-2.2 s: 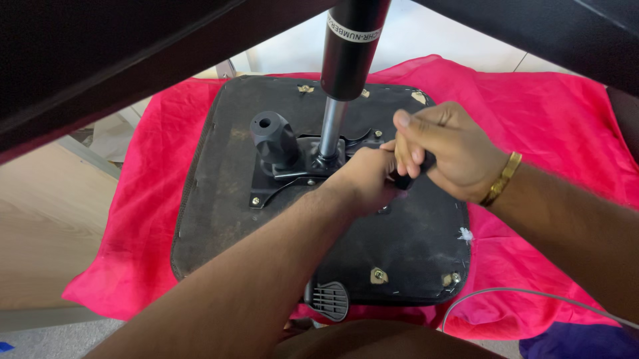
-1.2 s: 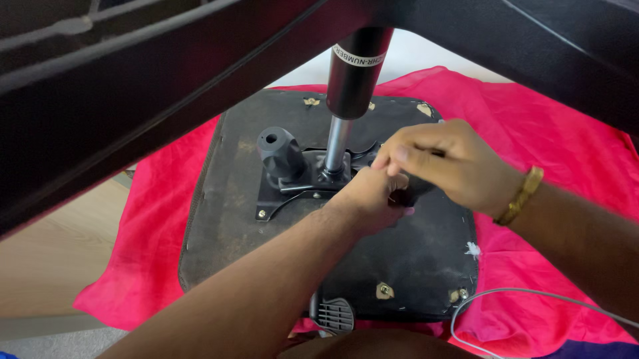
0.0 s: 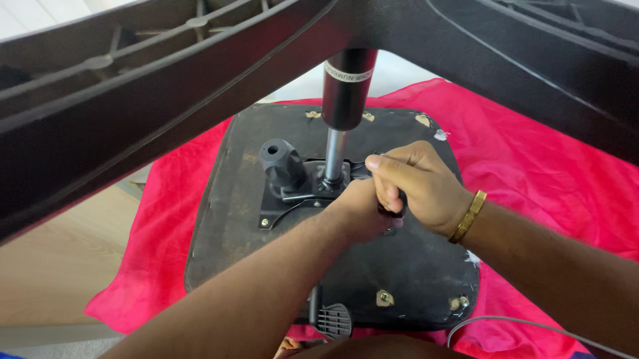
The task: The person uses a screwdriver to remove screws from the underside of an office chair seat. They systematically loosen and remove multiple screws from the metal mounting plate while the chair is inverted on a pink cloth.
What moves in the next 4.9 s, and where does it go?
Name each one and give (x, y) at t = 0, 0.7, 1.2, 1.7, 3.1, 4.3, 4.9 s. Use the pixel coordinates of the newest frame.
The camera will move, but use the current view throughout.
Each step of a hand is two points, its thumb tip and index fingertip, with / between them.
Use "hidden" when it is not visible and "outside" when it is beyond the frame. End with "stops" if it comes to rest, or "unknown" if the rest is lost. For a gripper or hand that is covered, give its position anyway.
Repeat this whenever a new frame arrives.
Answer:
black-handled screwdriver: (392, 209) (413, 194) (422, 203) (423, 188) (433, 208) (422, 214) (444, 221)
left hand: (400, 226)/(398, 203) (425, 221)/(418, 210) (390, 178)/(413, 161) (429, 211)/(428, 183) (370, 244)/(379, 234) (356, 245)/(385, 230) (359, 247)/(387, 236)
right hand: (377, 159)/(398, 197) (402, 143)/(408, 179) (444, 133)/(453, 167) (424, 124)/(428, 158) (447, 216)/(443, 197) (429, 222)/(434, 212) (446, 231)/(452, 217)

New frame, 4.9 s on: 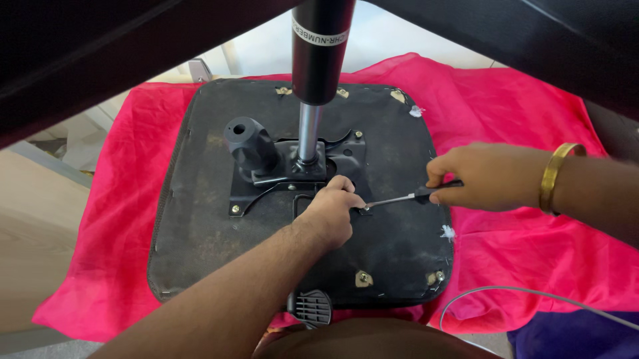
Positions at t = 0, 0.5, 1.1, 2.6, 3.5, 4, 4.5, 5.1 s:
black-handled screwdriver: (423, 193) (408, 195) (408, 185) (389, 148) (392, 161) (394, 161) (387, 159) (388, 163)
left hand: (339, 225)/(366, 212) (338, 226)/(365, 210) (363, 151)/(382, 130) (400, 182)/(409, 156) (417, 193)/(417, 154) (411, 192)/(409, 160) (409, 187)/(411, 148) (410, 188)/(412, 152)
right hand: (425, 203)/(430, 189) (413, 200)/(425, 194) (421, 192)/(422, 182) (395, 161)/(375, 135) (393, 147)/(409, 147) (396, 132)/(415, 140) (390, 153)/(409, 145) (391, 157)/(409, 150)

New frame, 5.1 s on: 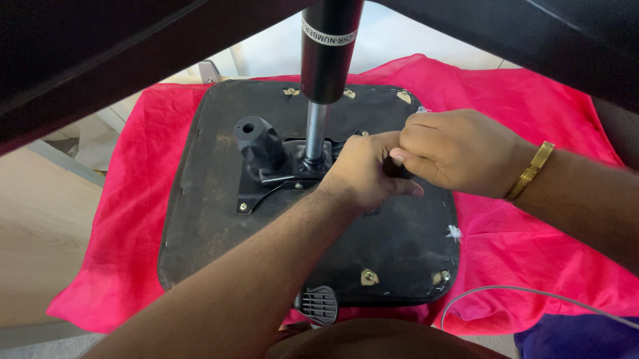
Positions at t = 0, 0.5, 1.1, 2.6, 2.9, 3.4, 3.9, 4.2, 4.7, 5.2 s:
black-handled screwdriver: (395, 168) (394, 169) (392, 165) (404, 167) (405, 167) (401, 168) (402, 169) (403, 171) (405, 171) (410, 161)
left hand: (417, 192)/(419, 156) (416, 194)/(418, 158) (416, 193)/(409, 163) (414, 194)/(401, 160) (412, 195)/(402, 163) (412, 194)/(403, 159) (414, 196)/(405, 162) stops
right hand: (398, 162)/(417, 154) (397, 165)/(419, 156) (388, 148)/(406, 151) (395, 137)/(416, 152) (394, 138)/(412, 153) (393, 143)/(407, 155) (393, 144)/(406, 157) (396, 145)/(408, 159) (408, 79)/(429, 136) (436, 59)/(434, 113)

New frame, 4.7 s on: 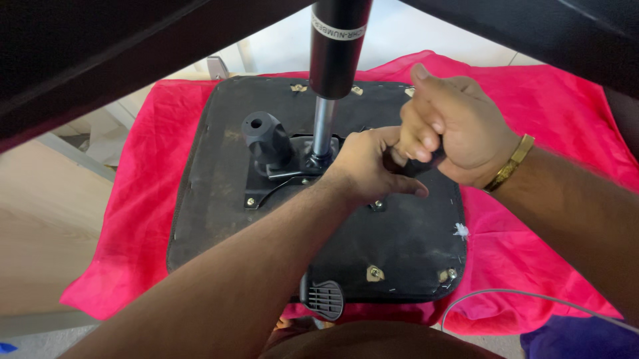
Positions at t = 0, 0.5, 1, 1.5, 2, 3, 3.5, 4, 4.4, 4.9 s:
black-handled screwdriver: (412, 167) (417, 156) (417, 167) (402, 159) (409, 167) (418, 184) (439, 203) (432, 195) (431, 194) (420, 202)
left hand: (419, 198)/(409, 157) (422, 188)/(410, 160) (419, 196)/(403, 162) (416, 196)/(403, 156) (424, 202)/(423, 152) (389, 198)/(397, 164) (370, 235)/(364, 210) (372, 263)/(364, 211) stops
right hand: (418, 72)/(438, 130) (446, 53)/(443, 108) (451, 75)/(454, 121) (400, 98)/(399, 133) (423, 96)/(441, 135) (451, 206)/(434, 178) (456, 211)/(468, 207) (435, 202)/(464, 203) (435, 204)/(467, 200) (421, 213)/(460, 212)

